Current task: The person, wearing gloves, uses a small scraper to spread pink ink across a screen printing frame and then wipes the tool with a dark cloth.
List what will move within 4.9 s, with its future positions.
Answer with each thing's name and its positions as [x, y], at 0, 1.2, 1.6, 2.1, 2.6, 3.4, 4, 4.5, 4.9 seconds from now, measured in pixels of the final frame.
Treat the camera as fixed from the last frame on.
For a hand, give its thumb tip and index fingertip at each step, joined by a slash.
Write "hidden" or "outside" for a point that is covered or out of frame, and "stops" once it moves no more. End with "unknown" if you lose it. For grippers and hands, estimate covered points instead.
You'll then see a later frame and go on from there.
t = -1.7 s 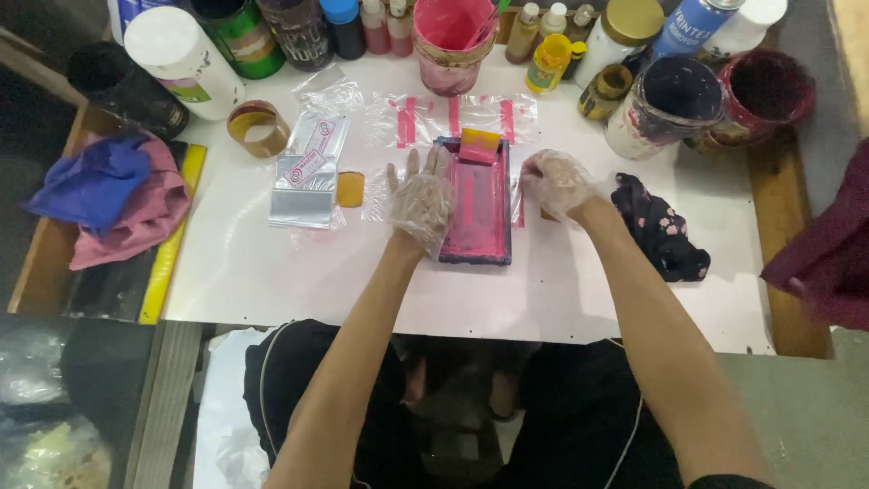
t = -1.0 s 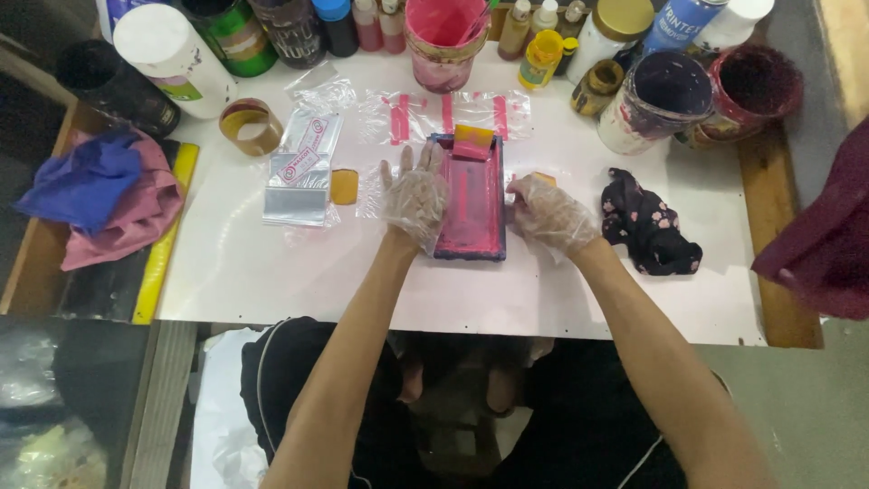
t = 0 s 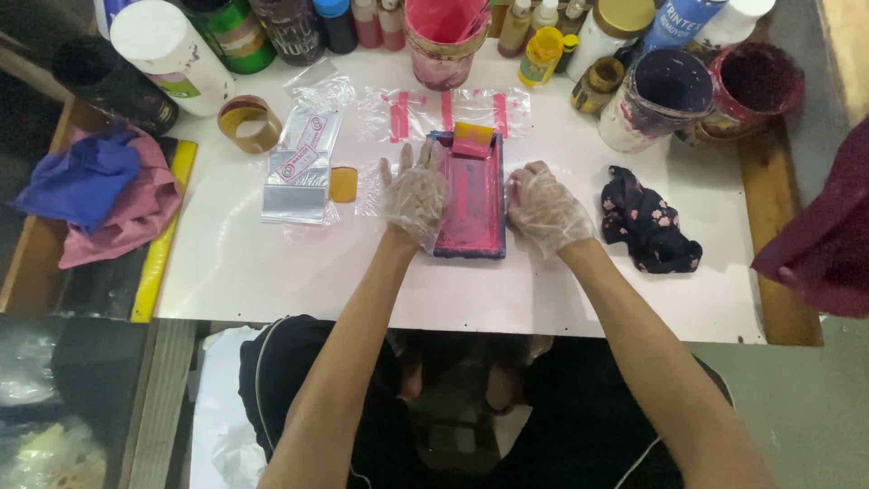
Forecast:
left hand: [440, 181]/[439, 146] [441, 181]/[440, 146] [440, 181]/[439, 147] [437, 179]/[432, 150] [440, 157]/[442, 161] [432, 214]/[425, 215] [431, 197]/[424, 200] [431, 196]/[422, 199] [426, 195]/[417, 197]
right hand: [508, 191]/[510, 183] [511, 182]/[543, 162] [534, 197]/[549, 166] [528, 197]/[549, 171] [520, 201]/[545, 171] [516, 210]/[523, 210] [537, 212]/[546, 214] [528, 206]/[544, 202] [530, 207]/[544, 198]

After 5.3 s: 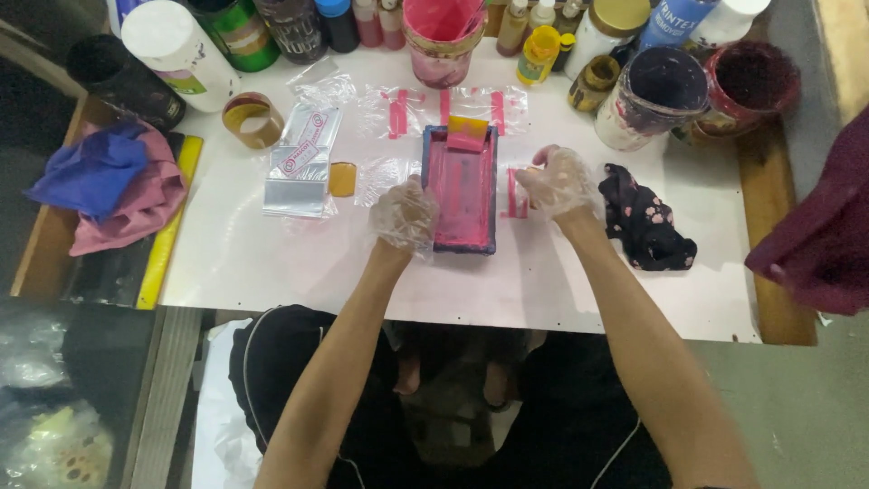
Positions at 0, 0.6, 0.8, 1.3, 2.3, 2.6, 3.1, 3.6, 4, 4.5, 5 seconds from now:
blue screen printing frame with pink ink: [459, 189] [445, 170] [416, 142] [417, 127] [468, 129] [486, 121] [487, 116] [486, 118] [484, 121] [465, 136] [457, 154]
small yellow scraper with pink ink: [467, 133] [445, 110] [409, 75] [409, 64] [462, 69] [483, 59] [484, 55] [484, 57] [480, 60] [459, 75] [446, 96]
left hand: [427, 190]/[419, 193] [413, 181]/[408, 183] [381, 157]/[376, 160] [378, 132]/[371, 133] [403, 121]/[404, 131] [371, 157]/[364, 162] [364, 168]/[369, 172] [356, 165]/[356, 166] [349, 143]/[342, 141] [430, 120]/[420, 101] [425, 153]/[419, 138]
right hand: [511, 177]/[533, 166] [495, 196]/[521, 173] [492, 197]/[519, 174] [511, 122]/[506, 134] [499, 130]/[507, 126] [525, 124]/[529, 124] [529, 118]/[530, 124] [526, 121]/[532, 120] [524, 126]/[527, 125] [503, 142]/[504, 139] [517, 118]/[507, 146]

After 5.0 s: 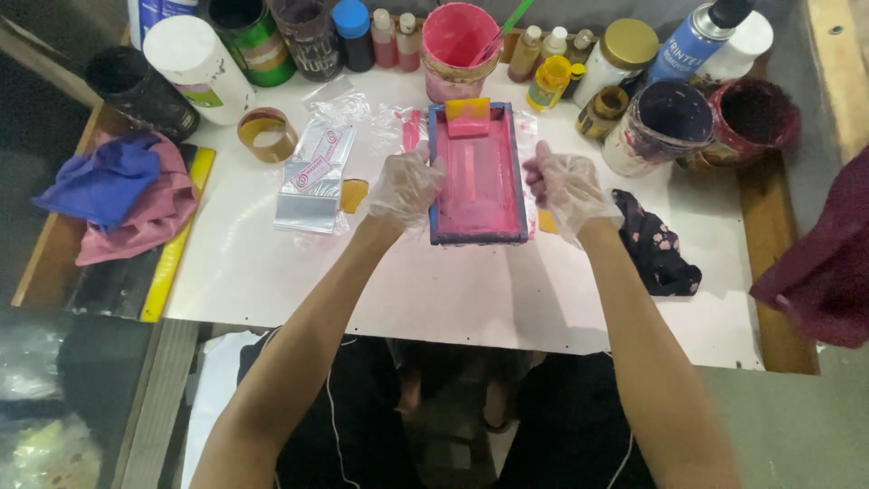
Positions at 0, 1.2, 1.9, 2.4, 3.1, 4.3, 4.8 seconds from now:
blue screen printing frame with pink ink: [475, 174] [489, 218] [486, 226] [483, 223] [485, 218] [481, 211] [483, 218]
small yellow scraper with pink ink: [467, 117] [510, 179] [507, 184] [504, 189] stops
left hand: [444, 171]/[438, 156] [466, 187]/[463, 184] [479, 192]/[475, 211] [481, 192]/[470, 211] [472, 189]/[464, 210] [466, 191]/[459, 166] [463, 210]/[461, 216]
right hand: [538, 141]/[526, 168] [520, 165]/[521, 163] [508, 185]/[507, 185] [497, 178]/[515, 181] [512, 179]/[511, 174] [505, 190]/[507, 181] [481, 192]/[484, 179]

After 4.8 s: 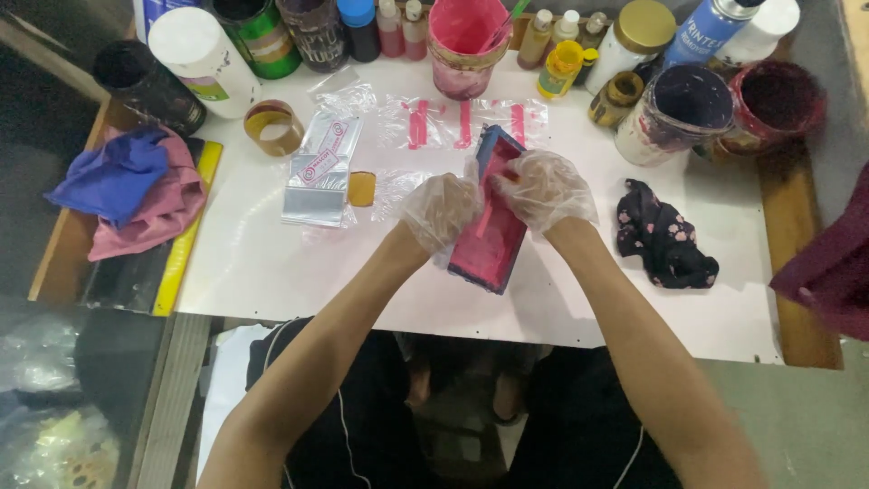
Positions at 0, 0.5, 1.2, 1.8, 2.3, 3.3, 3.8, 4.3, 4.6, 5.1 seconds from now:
blue screen printing frame with pink ink: [490, 213] [493, 215] [485, 195] [494, 194] [488, 209] [451, 207] [494, 145] [438, 193] [425, 206] [424, 205]
small yellow scraper with pink ink: [505, 181] [503, 178] [499, 178] [519, 164] [516, 159] [466, 163] [523, 89] [448, 144] [433, 158] [429, 157]
left hand: [469, 206]/[468, 212] [476, 195]/[475, 199] [475, 169]/[448, 187] [483, 177]/[457, 180] [473, 176]/[449, 177] [431, 174]/[421, 176] [443, 128]/[438, 132] [432, 177]/[404, 178] [392, 188]/[379, 203] [397, 200]/[386, 181]
right hand: [488, 187]/[490, 174] [489, 191]/[496, 175] [523, 194]/[520, 188] [534, 186]/[531, 179] [525, 156]/[527, 151] [465, 161]/[471, 156] [538, 81]/[529, 69] [447, 132]/[449, 126] [433, 149]/[435, 143] [428, 148]/[431, 144]

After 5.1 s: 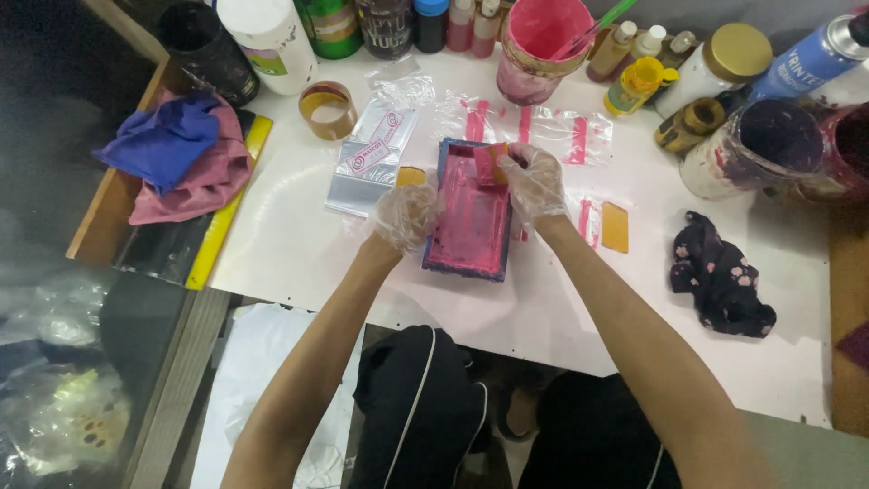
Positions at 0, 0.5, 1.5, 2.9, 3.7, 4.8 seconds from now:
small yellow scraper with pink ink: [492, 164] [493, 162] [492, 162] [482, 159] [463, 197] [464, 215]
right hand: [493, 156]/[494, 151] [493, 154]/[495, 149] [489, 154]/[491, 150] [486, 155]/[488, 149] [460, 203]/[464, 196] [458, 218]/[468, 208]

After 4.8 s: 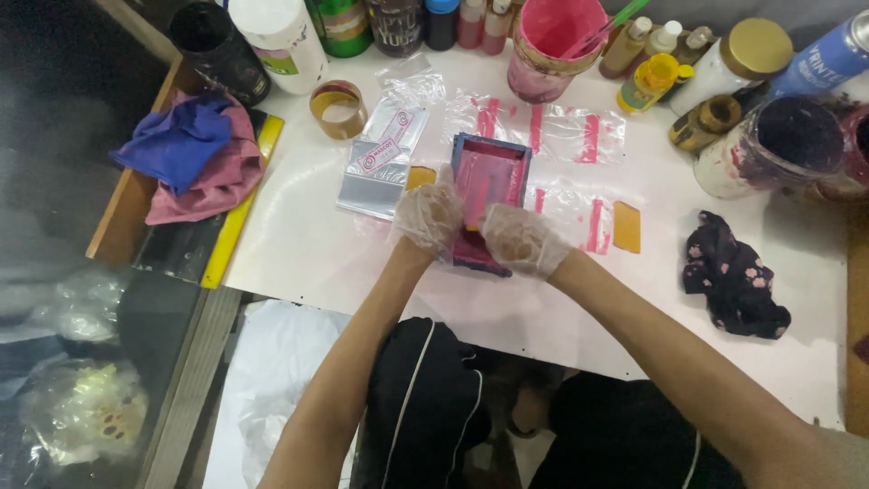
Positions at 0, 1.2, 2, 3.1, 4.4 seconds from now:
small yellow scraper with pink ink: [474, 213] [499, 164] [473, 220] [470, 175] [471, 217]
right hand: [469, 217]/[478, 207] [498, 166]/[504, 153] [476, 239]/[482, 229] [451, 208]/[461, 208] [474, 211]/[491, 206]

